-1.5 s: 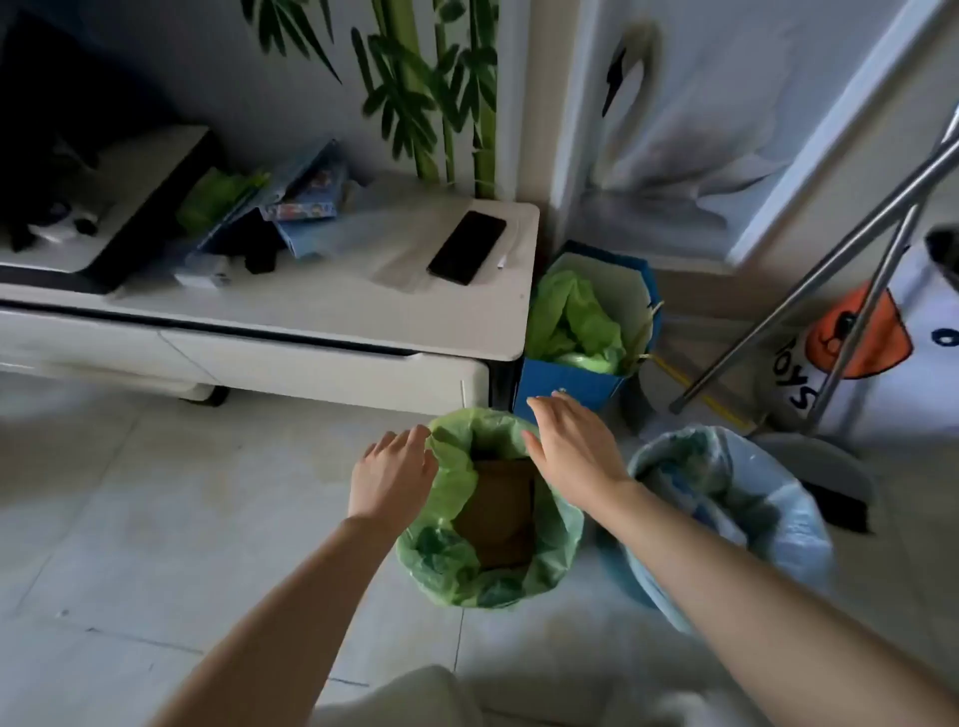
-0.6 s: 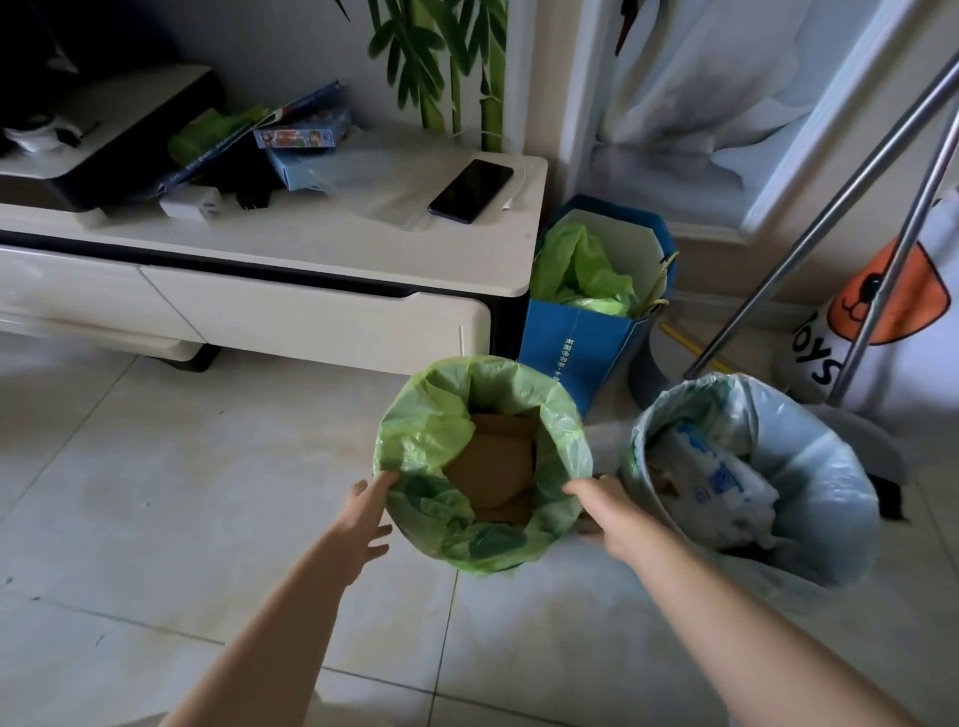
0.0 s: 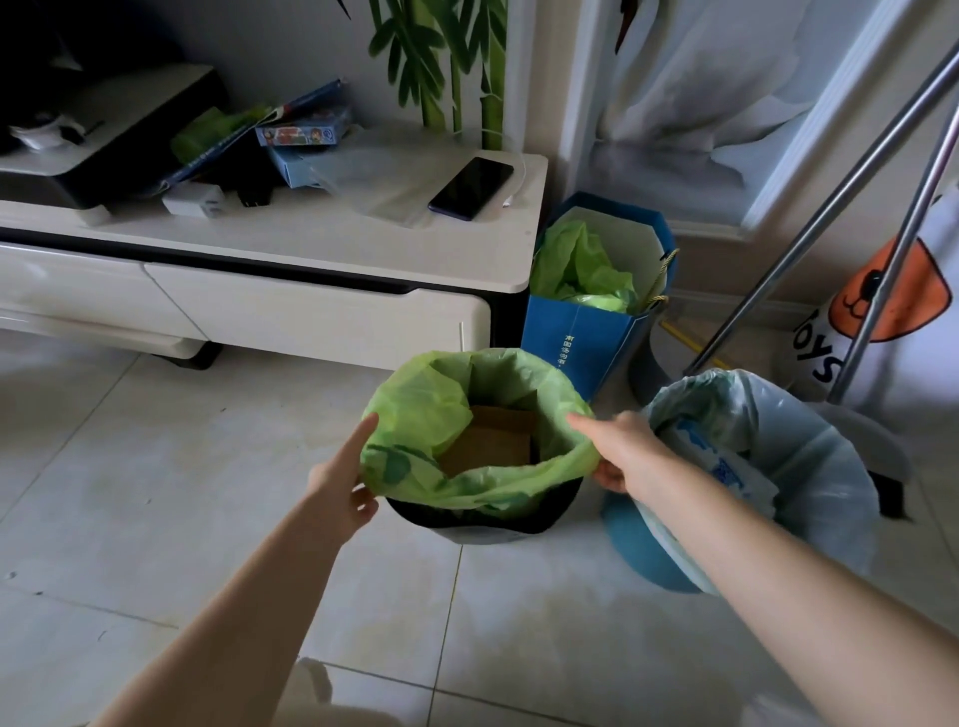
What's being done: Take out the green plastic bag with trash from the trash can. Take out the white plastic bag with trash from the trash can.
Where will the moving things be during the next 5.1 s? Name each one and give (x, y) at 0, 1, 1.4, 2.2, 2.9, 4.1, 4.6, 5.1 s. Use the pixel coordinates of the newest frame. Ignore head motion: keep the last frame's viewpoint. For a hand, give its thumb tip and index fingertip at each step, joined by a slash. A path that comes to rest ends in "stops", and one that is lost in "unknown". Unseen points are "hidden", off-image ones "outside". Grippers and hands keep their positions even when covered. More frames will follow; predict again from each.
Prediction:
green lemon-print plastic trash bag: (479, 435) (480, 451) (466, 386) (475, 464) outside (406, 712) (405, 687) (430, 611)
left hand: (385, 416)/(380, 455) (347, 449)/(349, 441) (306, 299)/(314, 290) outside (153, 638)/(160, 617) outside outside (413, 640)/(434, 631)
right hand: (564, 413)/(580, 431) (613, 426)/(616, 435) (632, 314)/(618, 325) outside (848, 680)/(831, 696) (516, 590)/(516, 555) (460, 540)/(470, 518) (510, 438)/(503, 443)

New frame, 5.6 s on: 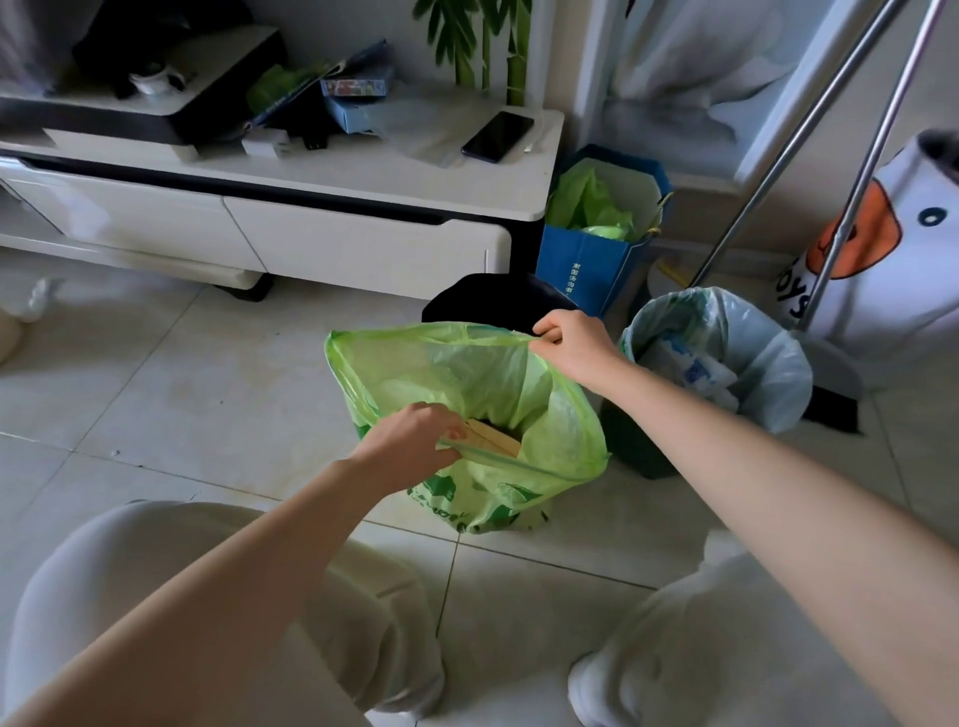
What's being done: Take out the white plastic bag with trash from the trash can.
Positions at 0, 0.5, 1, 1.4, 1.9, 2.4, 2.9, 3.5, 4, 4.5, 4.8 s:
green lemon-print plastic trash bag: (472, 420) (470, 439) stops
white leaf-print plastic trash bag: (716, 360) (716, 360) (716, 360) (725, 356) (750, 336) (754, 347) (741, 347) (812, 270) outside (908, 446) (793, 535)
left hand: (459, 452)/(466, 436) (579, 381)/(590, 379) (633, 351)/(619, 367) (628, 359)/(635, 360) (655, 279)/(658, 280) (629, 303)/(615, 321) (643, 297)/(641, 312) (715, 144)/(712, 162) outside (769, 166)/(753, 205) (658, 368)/(642, 403)
right hand: (531, 343)/(534, 332) (730, 366)/(724, 382) (779, 428)/(776, 445) (782, 417)/(776, 417) (838, 348)/(830, 336) (857, 396)/(856, 396) (836, 381)/(833, 388) outside outside outside (942, 456)/(948, 466)

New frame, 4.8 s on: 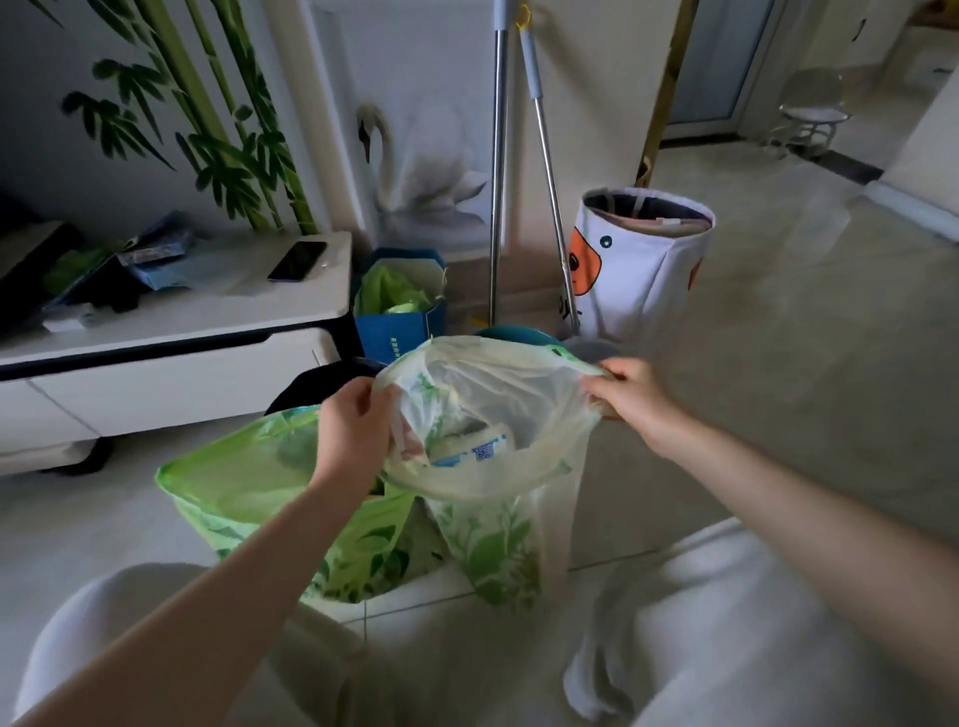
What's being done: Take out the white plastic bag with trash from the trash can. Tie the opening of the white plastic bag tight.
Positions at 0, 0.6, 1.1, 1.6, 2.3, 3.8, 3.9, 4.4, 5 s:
white leaf-print plastic trash bag: (494, 457) (496, 517) (493, 521) (493, 507) (479, 478) (490, 484) (495, 486) (492, 493) (482, 509)
left hand: (390, 387)/(391, 413) (411, 530)/(390, 529) (399, 549)/(394, 546) (384, 499)/(381, 498) (422, 336)/(433, 332) (472, 430)/(462, 382) (500, 442)/(470, 391) (492, 435)/(483, 464) (468, 460)/(463, 442)
right hand: (584, 383)/(581, 386) (589, 491)/(590, 478) (552, 458)/(558, 447) (555, 420)/(566, 428) (530, 290)/(521, 293) (483, 363)/(477, 374) (480, 354)/(477, 366) (482, 343)/(482, 349) (458, 369)/(440, 344)

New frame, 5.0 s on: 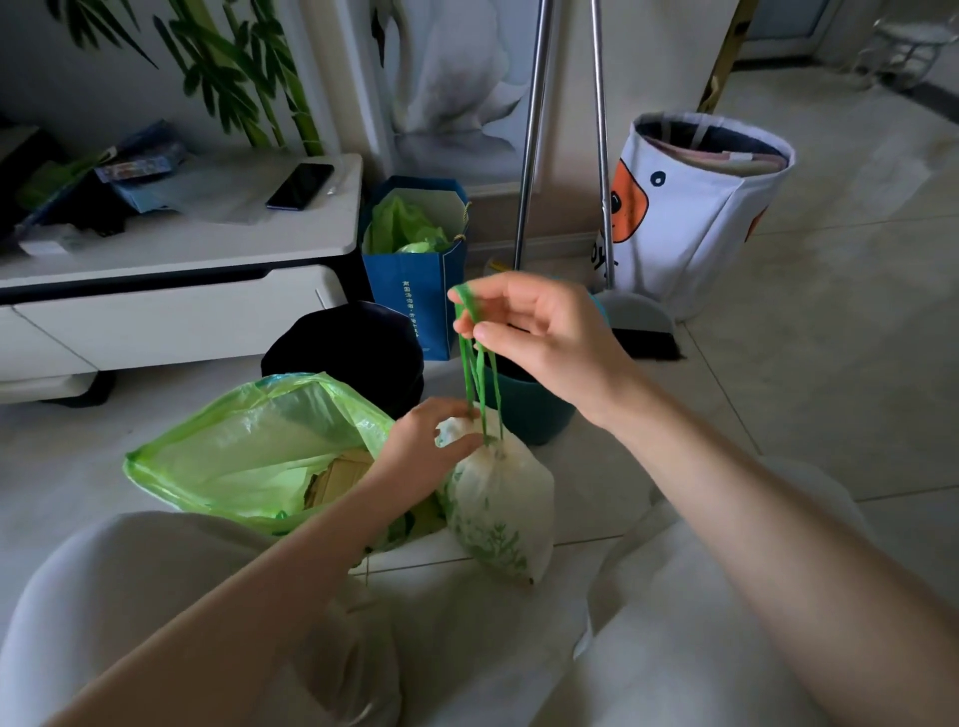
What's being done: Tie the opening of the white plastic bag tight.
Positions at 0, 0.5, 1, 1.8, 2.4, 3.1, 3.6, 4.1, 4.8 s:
white leaf-print plastic trash bag: (499, 498) (498, 501) (492, 512) (486, 512) (486, 523) (486, 526) (484, 528) (486, 529) (477, 502)
left hand: (484, 434)/(480, 412) (488, 424)/(500, 437) (482, 438)/(500, 441) (463, 415)/(482, 442) (473, 448)/(482, 451) (452, 448)/(452, 435) (465, 437)/(456, 435) (461, 455)/(462, 448) (403, 395)/(408, 399)
right hand: (480, 330)/(458, 296) (497, 303)/(487, 277) (498, 309)/(489, 300) (490, 408)/(502, 434) (469, 463)/(458, 455) (466, 449)/(470, 448) (468, 439)/(457, 434) (462, 428)/(509, 445) (544, 343)/(576, 354)

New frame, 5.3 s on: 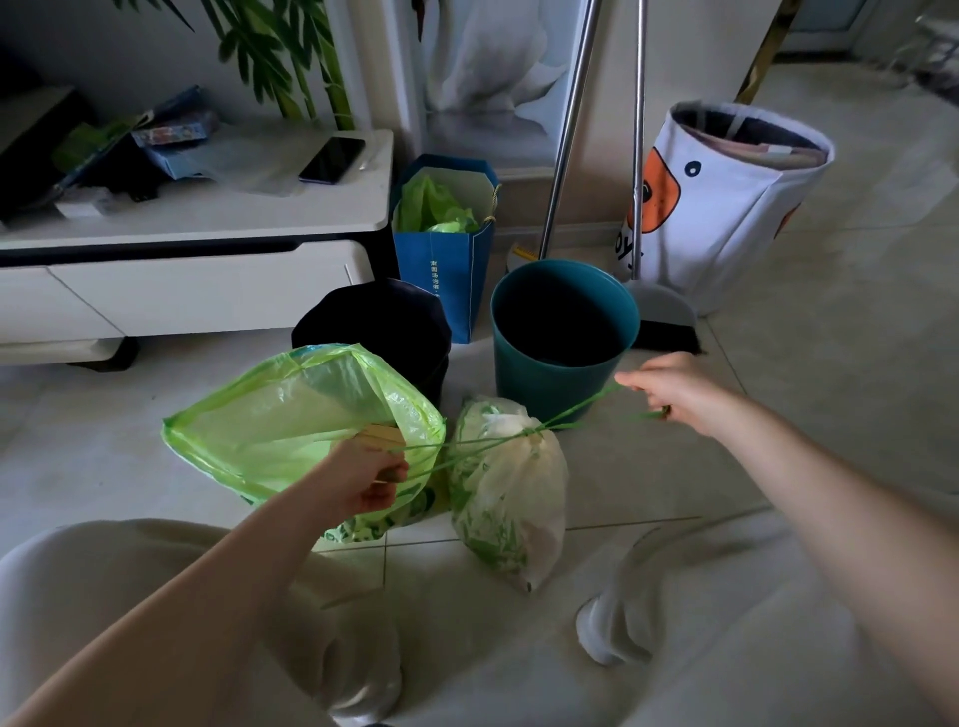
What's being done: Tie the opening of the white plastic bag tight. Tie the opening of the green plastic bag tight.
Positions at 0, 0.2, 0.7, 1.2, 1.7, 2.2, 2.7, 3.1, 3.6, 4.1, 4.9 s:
green lemon-print plastic trash bag: (307, 432) (307, 432) (307, 432) (300, 432) (307, 437) (302, 461) (241, 500) (242, 529) (276, 539) (310, 520) (376, 496)
left hand: (404, 462)/(407, 474) (415, 474)/(411, 482) (331, 488)/(331, 496) (295, 494)/(304, 524) (282, 484)/(284, 491) (234, 469)/(240, 474) (143, 393)/(147, 390) (192, 360)/(197, 362) (276, 341)/(279, 344) (298, 339)/(305, 345) (392, 418)/(375, 413)
right hand: (615, 380)/(635, 392) (618, 384)/(634, 399) (488, 340)/(483, 354) (350, 346)/(361, 323) (336, 369)/(338, 372) (351, 391)/(357, 391) (327, 295)/(324, 312) (309, 288)/(315, 300) (277, 386)/(287, 363) (296, 407)/(308, 381) (305, 365)/(293, 365)

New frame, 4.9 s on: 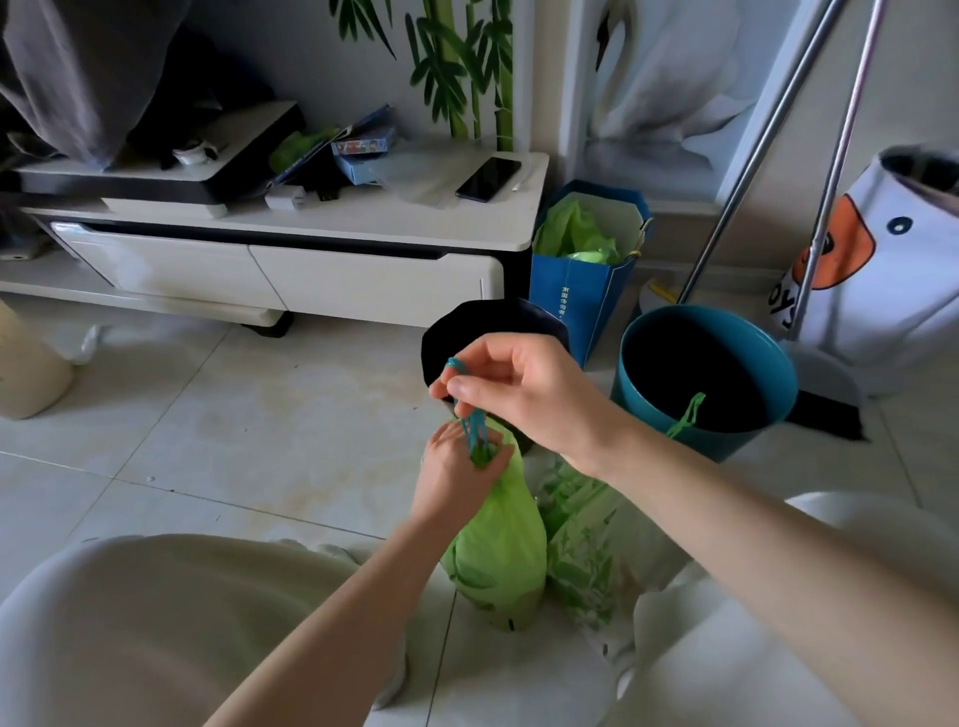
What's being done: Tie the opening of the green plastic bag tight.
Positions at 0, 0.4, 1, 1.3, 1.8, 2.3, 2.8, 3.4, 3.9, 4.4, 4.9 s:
green lemon-print plastic trash bag: (498, 532) (490, 534) (477, 540) (474, 536) (467, 537) (481, 548) (487, 549) (481, 548) (480, 555) (478, 562) (476, 565)
left hand: (510, 446)/(494, 436) (499, 476)/(479, 478) (477, 458)/(475, 452) (462, 446)/(467, 455) (436, 444)/(446, 458) (498, 494)/(509, 487) (506, 469)/(504, 494) (483, 465)/(493, 478) (473, 496)/(482, 494) (459, 489)/(456, 480) (468, 477)/(455, 476)
right hand: (456, 388)/(445, 385) (483, 373)/(465, 371) (491, 379)/(470, 360) (527, 351)/(514, 346) (554, 353)/(548, 361) (499, 370)/(495, 370) (486, 428)/(503, 451) (531, 453)/(526, 465) (478, 491)/(477, 488) (473, 483)/(477, 497) (474, 487)/(469, 479)

